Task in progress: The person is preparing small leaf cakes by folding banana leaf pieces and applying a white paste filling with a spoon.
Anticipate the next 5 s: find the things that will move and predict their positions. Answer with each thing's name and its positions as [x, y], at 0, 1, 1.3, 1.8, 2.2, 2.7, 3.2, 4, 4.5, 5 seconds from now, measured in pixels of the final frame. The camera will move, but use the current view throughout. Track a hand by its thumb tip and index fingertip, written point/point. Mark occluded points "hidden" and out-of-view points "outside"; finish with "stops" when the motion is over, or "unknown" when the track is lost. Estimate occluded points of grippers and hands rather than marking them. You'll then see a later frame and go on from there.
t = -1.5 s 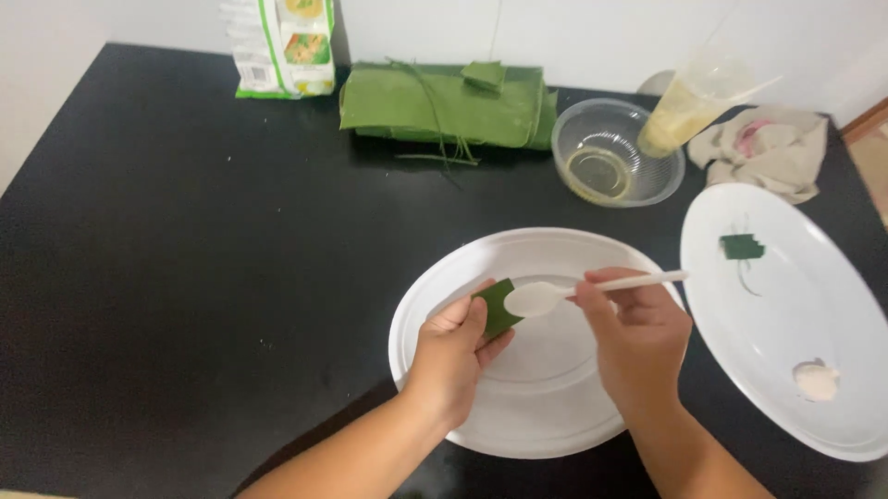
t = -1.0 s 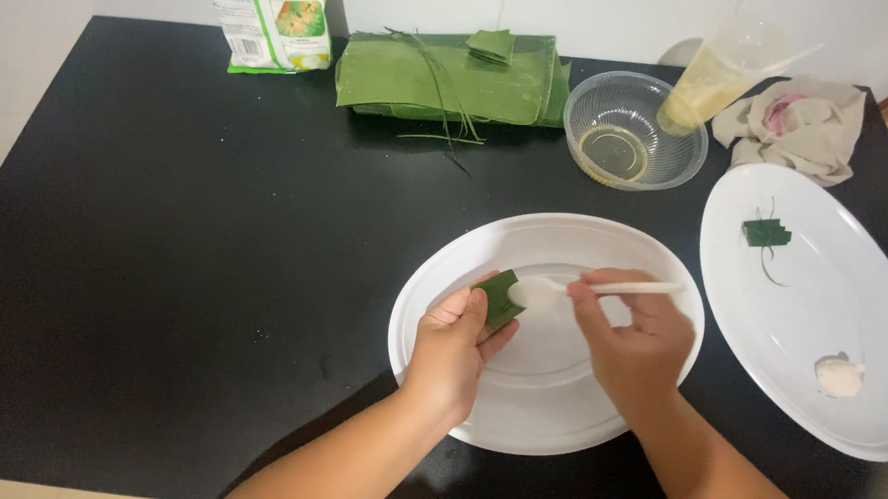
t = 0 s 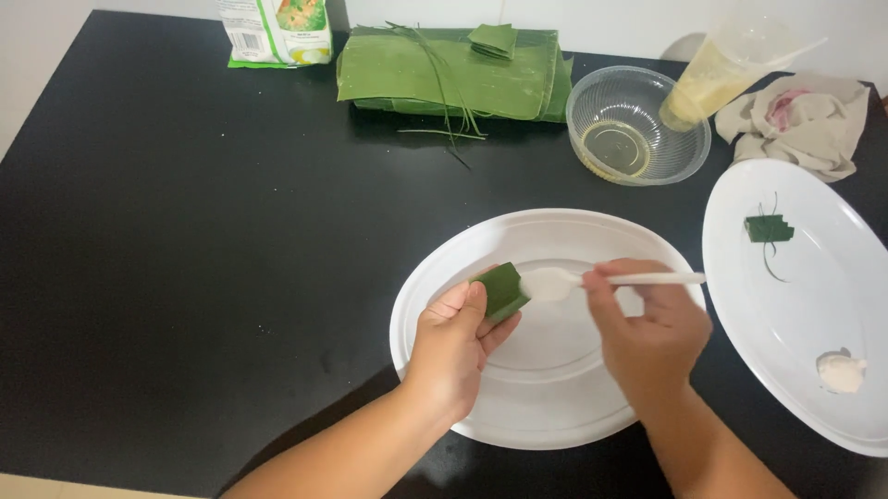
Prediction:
white plastic spoon: [610, 280] [634, 290] [584, 313] [611, 319] [607, 302] [594, 313] [601, 322] [607, 324] [653, 293] [630, 297]
right hand: [595, 271]/[600, 269] [615, 273]/[621, 279] [557, 302]/[567, 309] [588, 296]/[589, 317] [583, 284]/[594, 292] [568, 294]/[582, 308] [579, 310]/[592, 317] [578, 311]/[589, 311] [623, 281]/[635, 285] [608, 283]/[614, 292]

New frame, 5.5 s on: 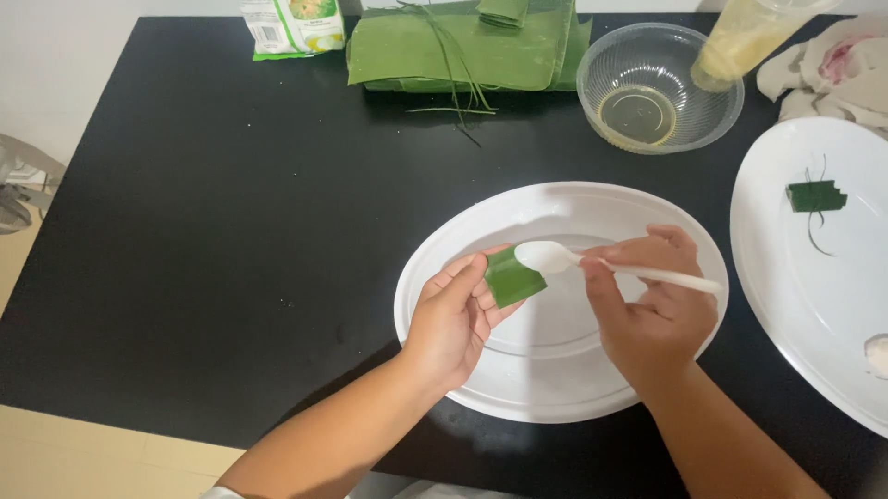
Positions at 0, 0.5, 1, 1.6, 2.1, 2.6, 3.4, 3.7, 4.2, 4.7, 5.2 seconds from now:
small square banana leaf piece: [512, 276] [504, 274] [512, 274] [507, 289] [521, 246] [539, 316] [522, 263] [521, 269] [516, 275] [513, 268] [508, 264]
white plastic spoon: [617, 269] [618, 271] [612, 266] [618, 257] [616, 260] [626, 273] [652, 278] [631, 287] [590, 311] [596, 305] [601, 299]
left hand: [481, 258]/[510, 245] [469, 256]/[501, 245] [479, 262]/[508, 245] [489, 261]/[515, 257] [495, 277]/[509, 227] [498, 271]/[548, 269] [494, 277]/[491, 270] [486, 269]/[515, 247] [491, 277]/[510, 261] [477, 279]/[496, 267] [476, 275]/[490, 273]
right hand: [592, 256]/[603, 262] [586, 267]/[623, 269] [588, 257]/[626, 268] [602, 250]/[595, 252] [603, 252]/[608, 249] [625, 257]/[608, 270] [640, 263]/[626, 263] [618, 268]/[602, 275] [570, 299]/[565, 299] [574, 291]/[579, 289] [582, 290]/[575, 289]

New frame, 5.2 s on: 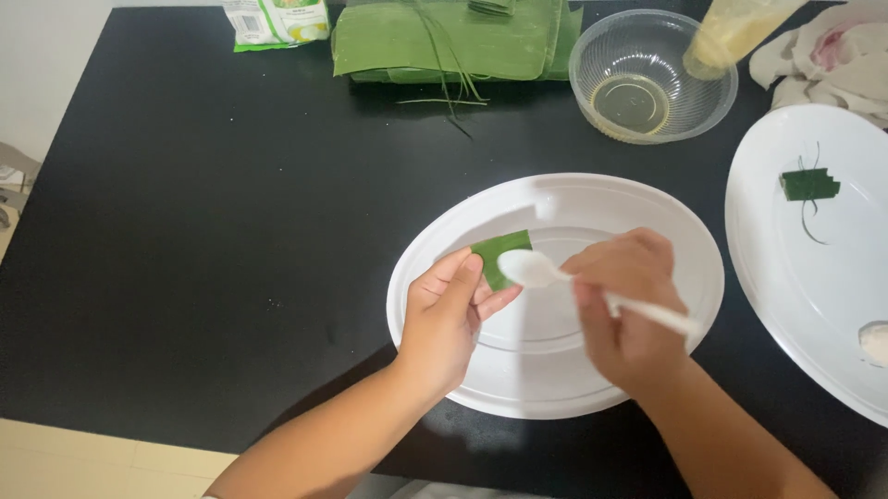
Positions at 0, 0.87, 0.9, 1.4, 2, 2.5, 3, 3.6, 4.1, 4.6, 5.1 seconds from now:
small square banana leaf piece: [501, 258] [502, 256] [500, 255] [503, 256] [499, 258] [508, 262] [505, 260] [512, 264] stops
white plastic spoon: [598, 292] [584, 294] [587, 289] [604, 280] [627, 268] [627, 265] [609, 272] [640, 259] [624, 262] [621, 277] [611, 280]
left hand: [469, 270]/[483, 268] [472, 264]/[477, 279] [472, 264]/[476, 280] [474, 260]/[471, 288] [477, 255]/[463, 299] [480, 257]/[493, 288] [477, 256]/[486, 287] [482, 258]/[507, 276] [483, 259]/[514, 257] [488, 259]/[525, 247] [486, 259]/[517, 246]
right hand: [579, 284]/[571, 283] [570, 283]/[565, 288] [573, 281]/[566, 288] [590, 272]/[582, 279] [627, 261]/[611, 254] [616, 279]/[602, 257] [601, 281]/[568, 276] [634, 272]/[612, 254] [621, 272]/[590, 267] [608, 288]/[593, 281] [596, 286]/[581, 290]

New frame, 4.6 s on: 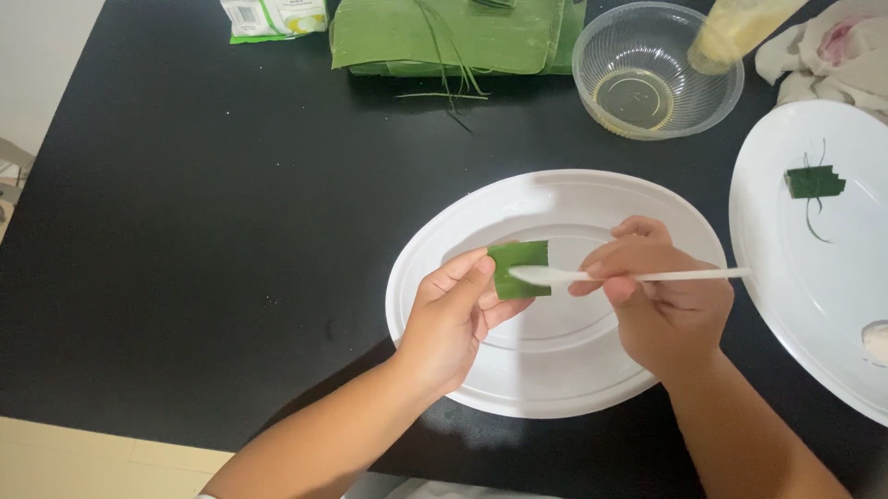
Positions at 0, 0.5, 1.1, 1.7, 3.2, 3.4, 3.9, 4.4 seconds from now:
small square banana leaf piece: [519, 269] [518, 267] [520, 273] [516, 272] [495, 259] stops
white plastic spoon: [627, 277] [617, 281] [620, 286] [599, 297] [565, 281] [592, 265] [567, 300] [561, 299]
left hand: [490, 258]/[528, 245] [488, 258]/[520, 244] [488, 257]/[521, 242] [483, 255]/[515, 246] [465, 248]/[492, 239] [463, 247]/[489, 239] [466, 250]/[492, 243] [463, 252]/[476, 274]
right hand: [614, 289]/[598, 281] [601, 287]/[585, 291] [605, 297]/[582, 284] [579, 308]/[561, 306] [557, 280]/[539, 281] [582, 261]/[559, 261] [556, 296]/[541, 298] [551, 296]/[536, 300]

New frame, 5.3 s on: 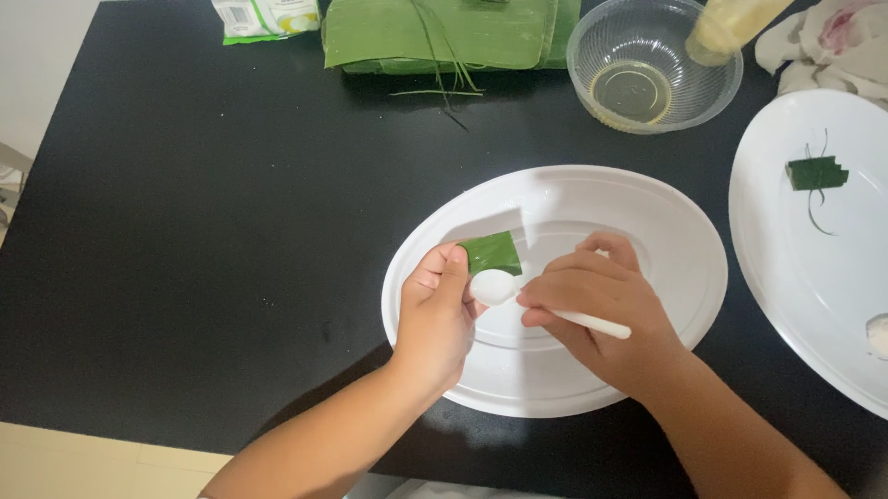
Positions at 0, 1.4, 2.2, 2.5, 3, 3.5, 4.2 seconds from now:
small square banana leaf piece: [490, 256] [498, 270] [501, 274] [504, 274] [506, 276] [519, 279] [534, 292]
white plastic spoon: [551, 309] [654, 239] [657, 242] [633, 244] [627, 250] [689, 218] [655, 227]
left hand: [457, 248]/[478, 261] [465, 252]/[492, 250] [470, 254]/[495, 256] [468, 257]/[493, 256] [474, 254]/[501, 259] [501, 286]/[515, 249] [528, 323]/[520, 268]
right hand: [528, 314]/[523, 304] [652, 232]/[624, 238] [655, 237]/[625, 243] [646, 233]/[607, 250] [625, 240]/[596, 245] [687, 204]/[664, 214] [645, 233]/[635, 223]

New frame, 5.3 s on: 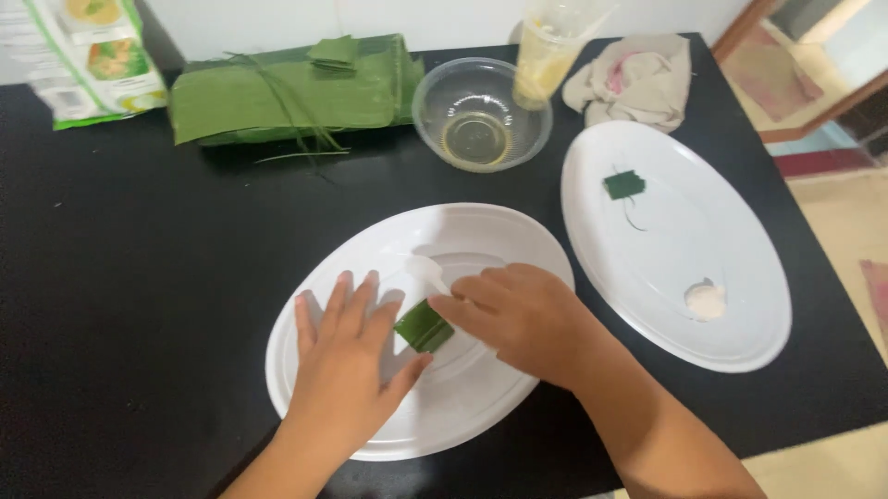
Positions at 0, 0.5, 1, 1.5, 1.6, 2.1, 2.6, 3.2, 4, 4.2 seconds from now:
white plastic spoon: [441, 284] [841, 280] [828, 309] [802, 301] [791, 309] [773, 316] [780, 308] [776, 314] [644, 300] [481, 316]
left hand: [425, 358]/[399, 297] [436, 370]/[421, 313] [442, 373]/[433, 319] [437, 368]/[431, 319] [437, 368]/[430, 321] [438, 370]/[431, 324] [438, 371]/[430, 325] [437, 371]/[428, 327] [426, 364]/[435, 324] [401, 353]/[412, 318]
right hand: [479, 304]/[440, 302] [850, 274]/[825, 267] [850, 305]/[825, 303] [742, 293]/[792, 302] [733, 295]/[772, 302] [731, 304]/[746, 307] [729, 292]/[751, 299] [722, 299]/[736, 299] [563, 311]/[586, 290] [409, 350]/[440, 346]

